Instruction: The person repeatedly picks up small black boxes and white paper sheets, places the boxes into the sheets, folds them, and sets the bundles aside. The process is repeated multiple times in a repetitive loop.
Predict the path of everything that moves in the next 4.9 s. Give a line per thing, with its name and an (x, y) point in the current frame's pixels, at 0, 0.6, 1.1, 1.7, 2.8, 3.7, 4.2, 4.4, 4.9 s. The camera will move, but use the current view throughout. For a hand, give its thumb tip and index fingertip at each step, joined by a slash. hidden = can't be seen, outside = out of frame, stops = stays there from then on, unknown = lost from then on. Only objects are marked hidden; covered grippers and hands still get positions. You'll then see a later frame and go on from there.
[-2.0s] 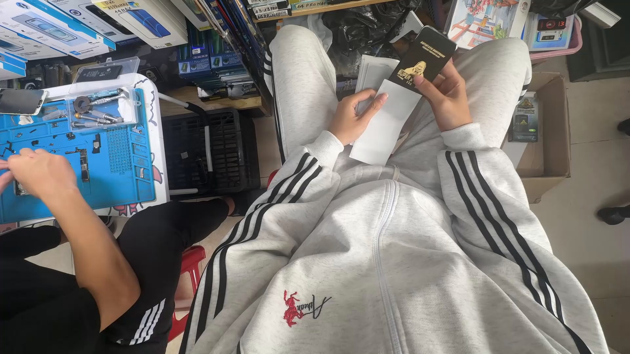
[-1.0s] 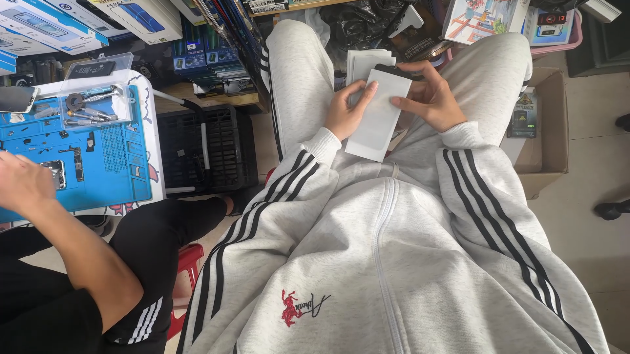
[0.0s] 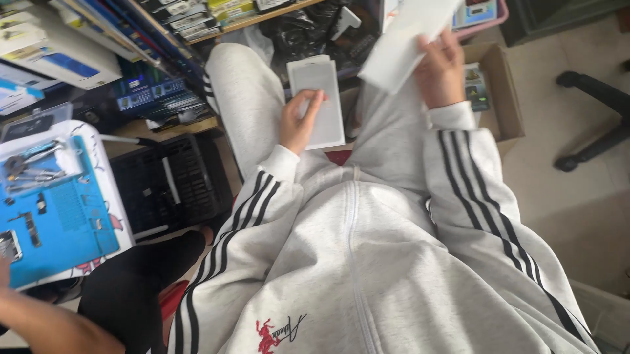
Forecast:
white paper sleeve: (411, 37) (460, 168) (439, 85) (439, 85) hidden hidden hidden hidden hidden
black screen protector with gold logo: hidden hidden hidden hidden hidden (364, 70) (378, 60) (396, 52) (369, 78)
white paper sleeve: hidden hidden hidden hidden (335, 108) (345, 116) (346, 116) (339, 118) (337, 123)
stack of white paper sleeves: (316, 102) (320, 102) (318, 103) (323, 103) (311, 83) (327, 85) (328, 85) (320, 89) (325, 87)
left hand: (321, 92)/(326, 96) (323, 92)/(329, 99) (323, 92)/(328, 98) (323, 96)/(332, 92) (338, 104)/(335, 89) (348, 114)/(338, 125) (346, 112)/(349, 116) (339, 111)/(339, 118) (337, 104)/(342, 118)
right hand: (419, 30)/(427, 17) (465, 168)/(468, 173) (433, 108)/(438, 112) (442, 111)/(438, 112) (360, 72)/(358, 71) (370, 62)/(375, 64) (391, 50)/(384, 41) (419, 39)/(413, 23) (380, 54)/(375, 54)

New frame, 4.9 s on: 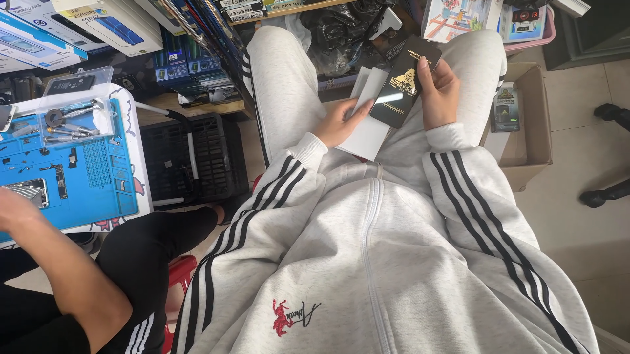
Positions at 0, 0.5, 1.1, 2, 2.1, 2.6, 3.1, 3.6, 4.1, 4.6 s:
black screen protector with gold logo: (406, 83) (401, 79) (383, 58) (394, 68) (394, 69) (393, 69) (389, 65) (397, 78) (386, 63) (393, 66)
white paper sleeve: (366, 123) (362, 118) (357, 109) (362, 112) (362, 114) (361, 114) (359, 112) (362, 117) (357, 109) (361, 112)
stack of white paper sleeves: (360, 86) (354, 83) (336, 79) (347, 79) (349, 79) (347, 79) (342, 78) (353, 80) (339, 78) (345, 78)
left hand: (370, 104)/(372, 119) (370, 103)/(370, 115) (356, 88)/(361, 92) (367, 93)/(367, 102) (365, 98)/(370, 100) (363, 97)/(370, 97) (365, 88)/(364, 97) (368, 101)/(355, 119) (358, 91)/(362, 87) (363, 96)/(367, 92)
right hand: (421, 60)/(415, 59) (415, 62)/(446, 30) (384, 89)/(372, 67) (404, 70)/(390, 72) (413, 66)/(399, 58) (394, 79)/(395, 45) (382, 91)/(368, 90) (404, 69)/(416, 34) (376, 101)/(361, 82) (414, 65)/(402, 48)

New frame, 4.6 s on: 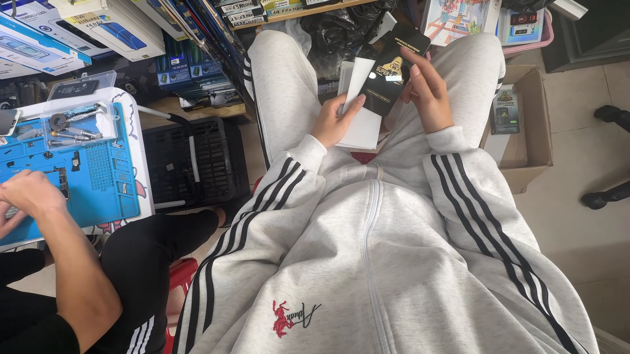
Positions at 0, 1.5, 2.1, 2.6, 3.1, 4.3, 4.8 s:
left hand: (363, 99)/(367, 95) (371, 102)/(369, 111) (368, 92)/(367, 101) (369, 103)/(360, 119) (362, 98)/(367, 93) (361, 92)/(362, 97) (364, 99)/(370, 101)
right hand: (413, 68)/(401, 51) (416, 64)/(427, 32) (379, 96)/(363, 90) (402, 75)/(406, 43) (388, 89)/(374, 74) (387, 87)/(372, 84) (393, 82)/(397, 48)

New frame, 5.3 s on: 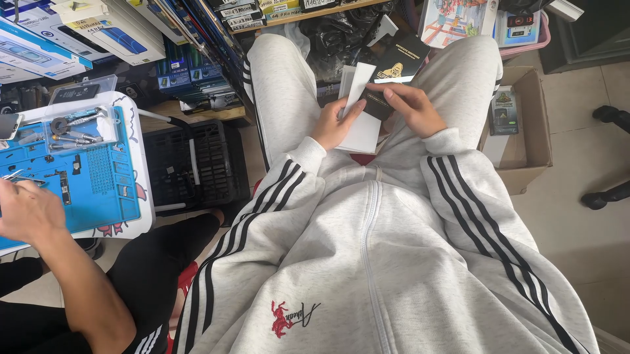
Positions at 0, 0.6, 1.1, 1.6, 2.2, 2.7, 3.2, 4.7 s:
black screen protector with gold logo: (394, 74) (395, 79) (394, 83) (420, 65) (418, 61) (409, 66) (399, 70) hidden
white paper sleeve: (359, 118) (362, 119) (360, 121) (363, 125) (366, 126) (366, 126) (368, 126) (497, 211)
stack of white paper sleeves: (348, 83) (350, 84) (350, 85) (354, 84) (357, 85) (356, 83) (359, 83) (359, 100)
left hand: (364, 102)/(368, 107) (367, 106)/(369, 114) (364, 97)/(364, 116) (366, 103)/(359, 118) (367, 107)/(372, 113) (365, 104)/(374, 107) (370, 107)/(364, 120) (358, 90)/(367, 103)
right hand: (385, 91)/(368, 88) (407, 73)/(421, 46) (398, 79)/(399, 61) (426, 63)/(434, 47) (424, 64)/(436, 43) (414, 70)/(424, 48) (404, 77)/(418, 47) (506, 153)/(510, 161)

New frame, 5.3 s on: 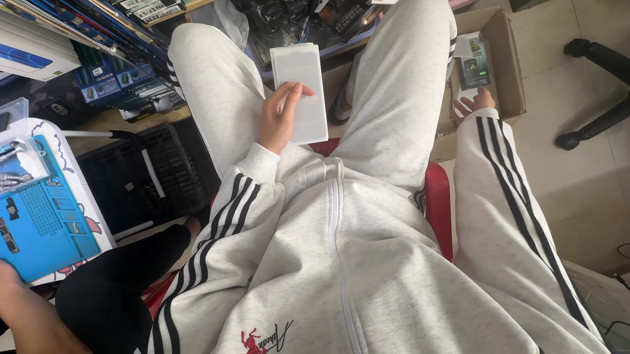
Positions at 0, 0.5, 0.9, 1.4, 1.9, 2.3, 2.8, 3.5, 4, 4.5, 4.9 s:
black screen protector with gold logo: hidden hidden hidden hidden hidden hidden hidden (349, 44) (375, 36) (335, 65) (312, 47)
white paper sleeve: hidden hidden (313, 100) (314, 100) (315, 101) (309, 111) (311, 116) (314, 115) (305, 106) (309, 125) (302, 110)
stack of white paper sleeves: (299, 94) (298, 97) (281, 75) (280, 66) (281, 65) (285, 69) (289, 69) (295, 75) (279, 75) (291, 77) (274, 73)
left hand: (298, 83)/(312, 94) (295, 95)/(308, 85) (307, 102)/(305, 84) (310, 100)/(293, 64) (310, 98)/(292, 65) (314, 104)/(312, 93) (316, 104)/(315, 95) (316, 107)/(322, 91) (303, 95)/(310, 97) (309, 100)/(312, 113) (295, 86)/(306, 80)
right hand: (482, 87)/(478, 99) (505, 6)/(500, 8) (322, 67)/(320, 58) (324, 63)/(323, 51) (327, 61)/(329, 57) (336, 55)/(336, 69) (328, 69)/(331, 74) (361, 35)/(357, 19) (405, 21)/(398, 11) (353, 42)/(372, 3) (318, 82)/(304, 49)

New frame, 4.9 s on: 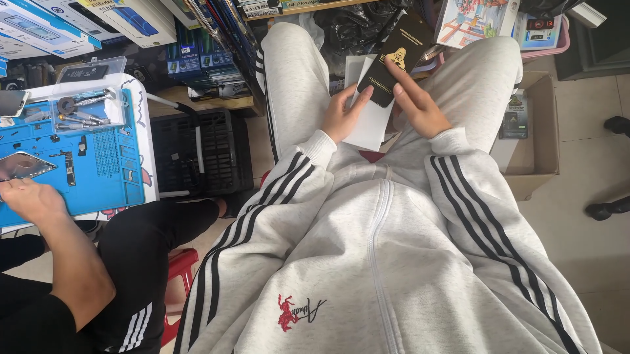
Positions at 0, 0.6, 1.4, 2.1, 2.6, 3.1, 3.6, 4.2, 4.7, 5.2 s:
black screen protector with gold logo: (396, 59) (408, 78) (404, 67) (394, 58) (408, 70) (389, 55) (395, 58) (404, 68) (402, 65) (408, 72)
white paper sleeve: (369, 112) (374, 125) (373, 119) (370, 110) (374, 118) (367, 106) (370, 110) (374, 117) (373, 116) (374, 121)
stack of white paper sleeves: (354, 76) (369, 79) (363, 76) (352, 74) (366, 75) (347, 70) (352, 72) (363, 74) (361, 73) (368, 76)
left hand: (372, 89)/(379, 88) (382, 99)/(387, 97) (382, 95)/(386, 86) (370, 87)/(376, 81) (380, 96)/(387, 93) (369, 83)/(370, 77) (373, 85)/(375, 80) (378, 93)/(384, 95) (376, 92)/(382, 89) (387, 97)/(391, 91)
right hand: (396, 87)/(388, 60) (438, 59)/(429, 36) (410, 76)/(394, 65) (387, 97)/(373, 76) (438, 61)/(458, 29) (390, 95)/(375, 78) (400, 80)/(382, 97) (413, 73)/(417, 41) (400, 84)/(378, 83) (415, 70)/(419, 41)

